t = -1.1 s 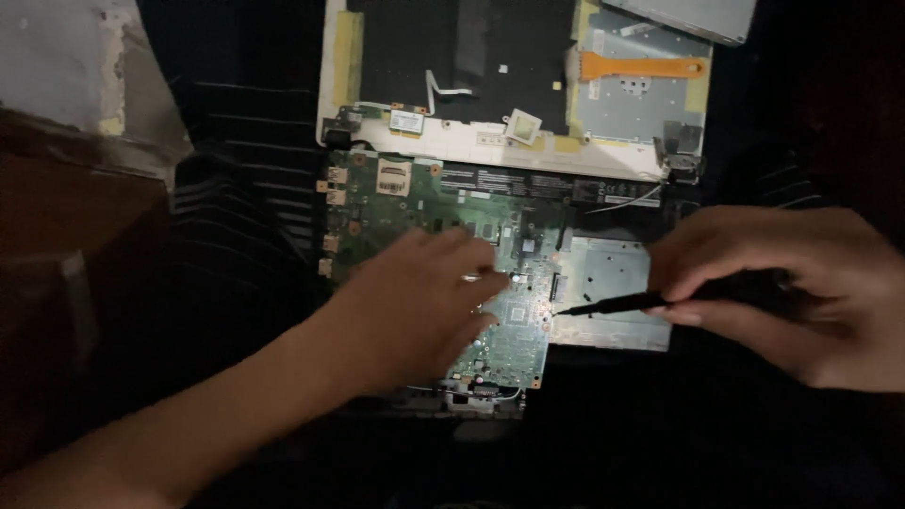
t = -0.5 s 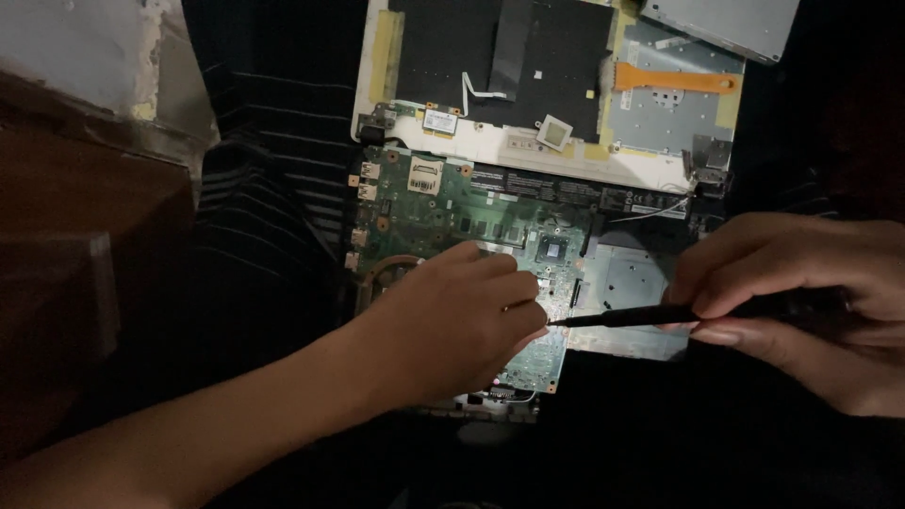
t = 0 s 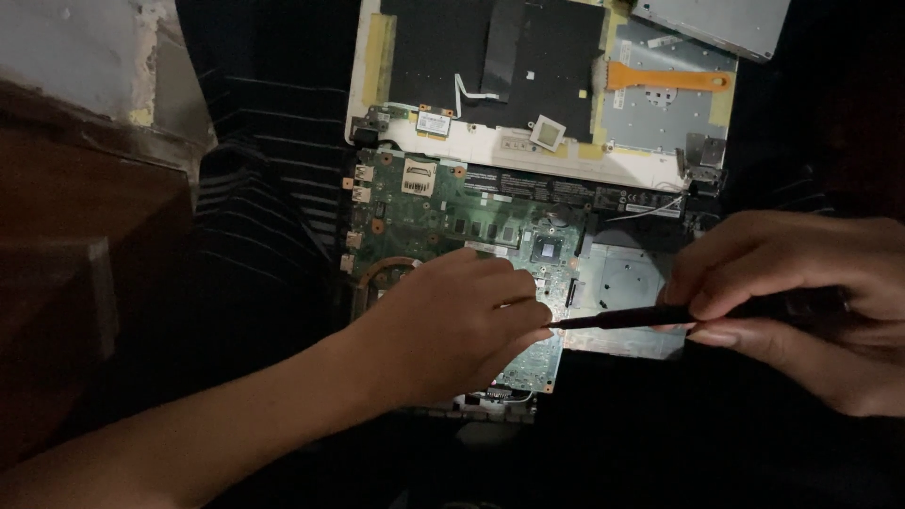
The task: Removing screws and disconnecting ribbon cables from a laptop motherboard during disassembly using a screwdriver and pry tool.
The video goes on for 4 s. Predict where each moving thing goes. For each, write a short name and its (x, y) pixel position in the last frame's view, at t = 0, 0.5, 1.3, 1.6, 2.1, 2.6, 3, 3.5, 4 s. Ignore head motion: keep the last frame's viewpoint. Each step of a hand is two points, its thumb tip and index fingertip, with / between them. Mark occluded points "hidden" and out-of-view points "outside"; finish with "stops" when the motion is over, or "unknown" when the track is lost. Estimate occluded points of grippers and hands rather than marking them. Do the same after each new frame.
black precision screwdriver: (693, 314) (715, 319) (742, 298) (746, 289) (748, 287) (707, 244) (695, 261) (683, 228) (663, 236)
left hand: (541, 336)/(543, 326) (556, 328)/(552, 319) (571, 305)/(571, 293) (571, 298)/(570, 290) (570, 296)/(567, 289) (548, 276)/(548, 264) (530, 268)/(525, 258) (511, 260)/(508, 252) (516, 270)/(504, 249)
right hand: (699, 335)/(684, 311) (736, 345)/(729, 312) (810, 308)/(821, 292) (836, 299)/(851, 283) (822, 298)/(848, 269) (763, 277)/(742, 239) (707, 291)/(717, 246) (709, 235)/(710, 220) (687, 233)/(701, 221)

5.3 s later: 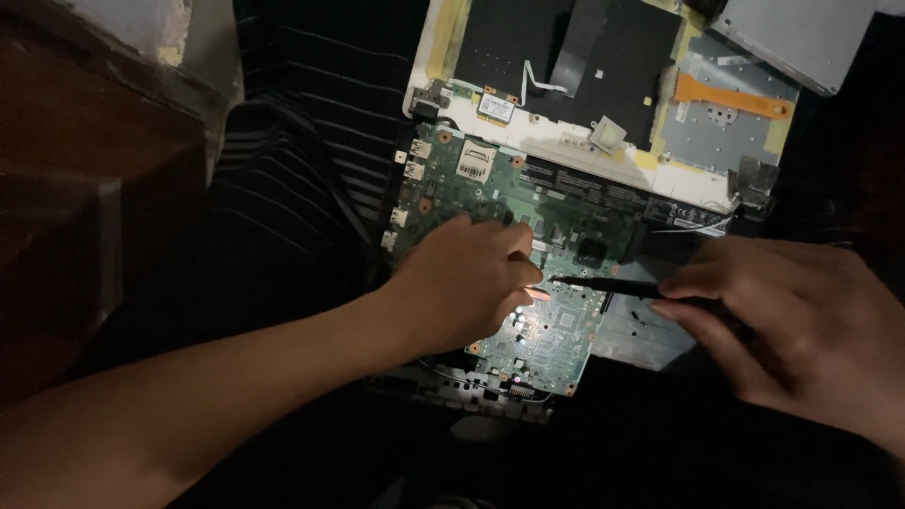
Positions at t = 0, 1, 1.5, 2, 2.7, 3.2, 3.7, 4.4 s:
black precision screwdriver: (672, 293) (669, 306) (683, 307) (654, 326) (654, 310) (645, 308) (648, 312) (647, 317)
left hand: (527, 299)/(531, 281) (543, 300)/(541, 273) (543, 294)/(535, 296) (534, 297)/(528, 293) (464, 307)/(508, 278) (502, 299)/(517, 279) (488, 292)/(519, 280) (482, 299)/(520, 295)
right hand: (656, 322)/(672, 293) (676, 341)/(670, 320) (690, 344)/(686, 311) (652, 356)/(652, 323) (656, 352)/(655, 306) (668, 356)/(635, 302) (675, 361)/(640, 306) (678, 368)/(642, 314)

